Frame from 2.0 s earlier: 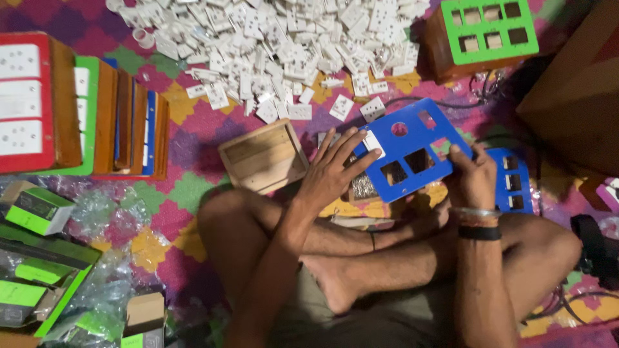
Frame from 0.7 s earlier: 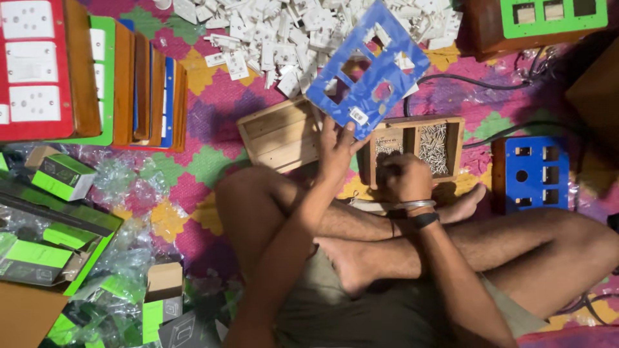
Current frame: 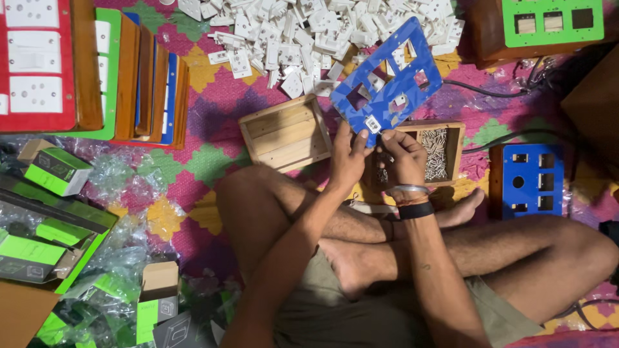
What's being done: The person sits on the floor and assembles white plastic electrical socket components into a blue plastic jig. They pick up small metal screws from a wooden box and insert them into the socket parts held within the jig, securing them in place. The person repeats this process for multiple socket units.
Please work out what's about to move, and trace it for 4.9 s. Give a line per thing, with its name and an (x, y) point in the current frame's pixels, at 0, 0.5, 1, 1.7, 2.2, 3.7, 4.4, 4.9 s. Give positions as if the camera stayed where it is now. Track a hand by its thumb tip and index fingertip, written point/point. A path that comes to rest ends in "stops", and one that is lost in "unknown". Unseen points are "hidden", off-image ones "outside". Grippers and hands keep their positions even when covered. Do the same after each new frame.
blue plastic plate with cutouts: (387, 82) (379, 83) (368, 82) (372, 81) (402, 94) (417, 97) (400, 117) (339, 100)
left hand: (366, 131)/(362, 116) (363, 134)/(354, 118) (357, 131)/(349, 114) (355, 126)/(353, 113) (373, 133)/(370, 117) (382, 135)/(377, 123) (332, 106)/(332, 89) (289, 106)/(312, 98)
right hand: (387, 135)/(384, 136) (381, 136)/(383, 134) (372, 152)/(368, 142) (383, 165)/(383, 163) (404, 127)/(406, 122) (397, 121)/(409, 124) (420, 136)/(414, 124) (429, 40)/(441, 11)

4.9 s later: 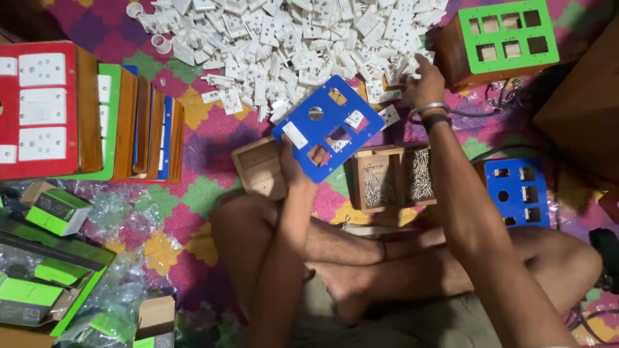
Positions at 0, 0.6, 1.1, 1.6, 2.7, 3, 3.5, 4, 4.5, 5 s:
blue plastic plate with cutouts: (328, 129) (339, 133) (338, 137) (364, 152) (376, 163) (375, 164) (364, 155) (358, 153) (359, 157) (363, 161)
narrow white switch module: hidden (401, 87) (407, 98) (407, 149) (409, 142) (409, 142) (395, 131) (387, 131) (391, 137) (396, 143)
left hand: (280, 136)/(303, 128) (296, 135)/(309, 127) (298, 136)/(304, 130) (328, 140)/(336, 126) (338, 148)/(348, 134) (338, 150)/(347, 133) (319, 143)/(329, 134) (316, 142)/(325, 131) (321, 145)/(328, 134) (327, 147)/(334, 133)
right hand: (406, 70)/(414, 44) (396, 89)/(407, 83) (398, 100)/(411, 90) (415, 155)/(416, 144) (406, 153)/(416, 155) (402, 151)/(412, 147) (436, 152)/(438, 154) (416, 178)/(418, 170) (422, 163)/(424, 160) (409, 163)/(406, 159)

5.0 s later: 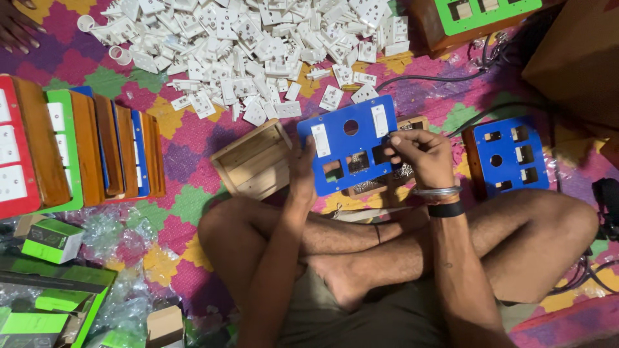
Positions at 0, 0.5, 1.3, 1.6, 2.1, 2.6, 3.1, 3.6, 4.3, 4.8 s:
blue plastic plate with cutouts: (349, 145) (357, 147) (341, 138) (343, 139) (352, 151) (363, 162) (366, 165) (363, 164) (306, 146) (308, 146)
narrow white switch module: (380, 121) (388, 124) (367, 110) (370, 112) (384, 130) (394, 146) (400, 151) (385, 138) (326, 123) (336, 129)
left hand: (310, 136)/(316, 120) (317, 139)/(323, 122) (295, 134)/(300, 121) (298, 133)/(302, 120) (314, 138)/(321, 127) (329, 145)/(334, 132) (331, 147)/(340, 132) (357, 177)/(343, 133) (312, 150)/(315, 126) (314, 155)/(333, 139)
right hand: (396, 140)/(393, 136) (393, 138)/(407, 127) (399, 154)/(398, 151) (406, 153)/(411, 148) (412, 141)/(415, 137) (406, 140)/(407, 135) (407, 142)/(416, 130) (406, 141)/(401, 131) (375, 152)/(375, 151) (357, 171)/(356, 166)

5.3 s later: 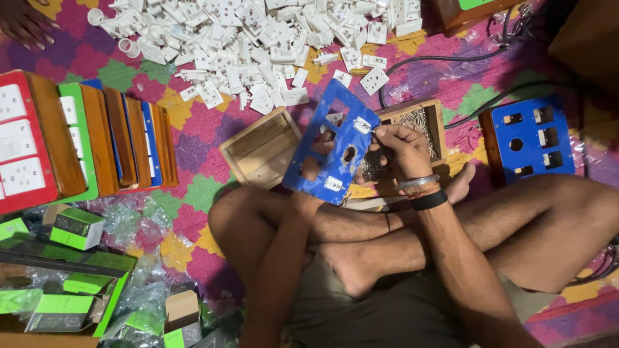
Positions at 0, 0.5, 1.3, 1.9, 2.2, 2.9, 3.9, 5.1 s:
blue plastic plate with cutouts: (331, 142) (334, 143) (332, 142) (327, 142) (326, 141) (325, 138) (353, 151) (358, 154)
narrow white switch module: (362, 126) (365, 126) (363, 124) (358, 119) (355, 117) (353, 117) (379, 137) (379, 137)
left hand: (331, 147)/(350, 131) (331, 145)/(351, 126) (329, 143)/(349, 124) (326, 144)/(350, 127) (323, 141)/(351, 129) (311, 140)/(348, 139) (354, 156)/(359, 138) (360, 158)/(367, 134)
right hand: (381, 131)/(376, 133) (382, 132)/(379, 131) (376, 132)/(378, 127) (392, 134)/(382, 111) (392, 132)/(373, 120) (359, 168)/(367, 161) (387, 138)/(387, 131) (388, 129)/(390, 132)

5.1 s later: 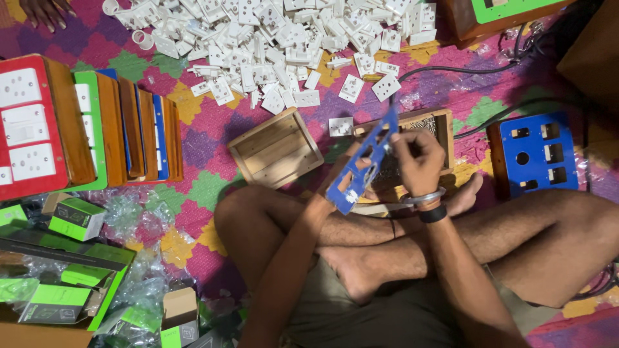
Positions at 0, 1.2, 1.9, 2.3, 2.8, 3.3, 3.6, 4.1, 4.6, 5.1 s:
blue plastic plate with cutouts: (364, 159) (372, 156) (316, 109) (314, 107) (373, 127) (359, 121) (354, 123) (359, 127) (360, 130) (366, 130)
narrow white switch module: (385, 143) (365, 121) (327, 71) (324, 70) (397, 99) (382, 89) (375, 91) (381, 96) (383, 100) (389, 102)
white five-pin socket: (386, 87) (386, 87) (386, 87) (390, 73) (353, 161) (347, 156) (345, 155) (349, 159) (349, 161) (353, 162)
left hand: (366, 163)/(373, 140) (361, 163)/(359, 124) (248, 122)/(266, 93) (253, 119)/(268, 94) (317, 119)/(342, 96) (303, 114)/(322, 98) (297, 121)/(317, 98) (303, 121)/(325, 99) (308, 122)/(326, 102) (311, 125)/(333, 103)
right hand: (395, 136)/(397, 139) (432, 129)/(423, 148) (422, 109)/(415, 115) (396, 69)/(400, 56) (362, 157)/(355, 145) (408, 146)/(409, 141) (420, 160)/(419, 154) (436, 150)/(439, 148) (374, 177)/(372, 174) (370, 178)/(366, 174)

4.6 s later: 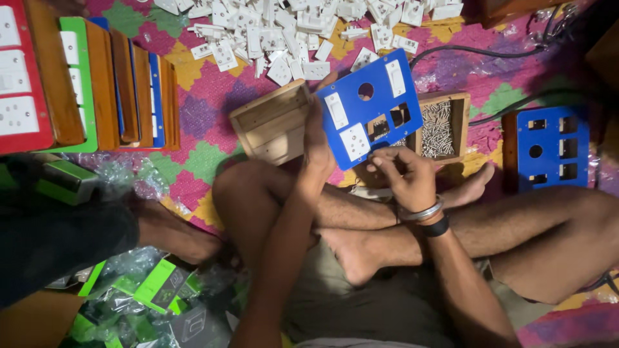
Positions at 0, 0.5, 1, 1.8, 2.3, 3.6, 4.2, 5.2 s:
blue plastic plate with cutouts: (368, 109) (376, 110) (378, 111) (357, 107) (387, 119) (400, 111) (407, 103) (360, 74)
narrow white switch module: (396, 78) (403, 81) (408, 82) (380, 74) (416, 93) (421, 74) hidden (392, 59)
white five-pin socket: (355, 141) (360, 142) (362, 144) (346, 139) (367, 148) (382, 141) (384, 119) (332, 96)
left hand: (315, 96)/(335, 76) (318, 100)/(343, 78) (318, 104)/(345, 82) (300, 100)/(319, 79) (335, 100)/(359, 84) (344, 106)/(332, 76) (374, 139)/(374, 118) (330, 112)/(320, 92)
right hand: (379, 160)/(377, 156) (374, 161)/(370, 156) (366, 158)/(372, 160) (426, 134)/(432, 132) (392, 153)/(393, 146) (441, 121)/(438, 114) (435, 59)/(435, 70) (384, 158)/(382, 150)

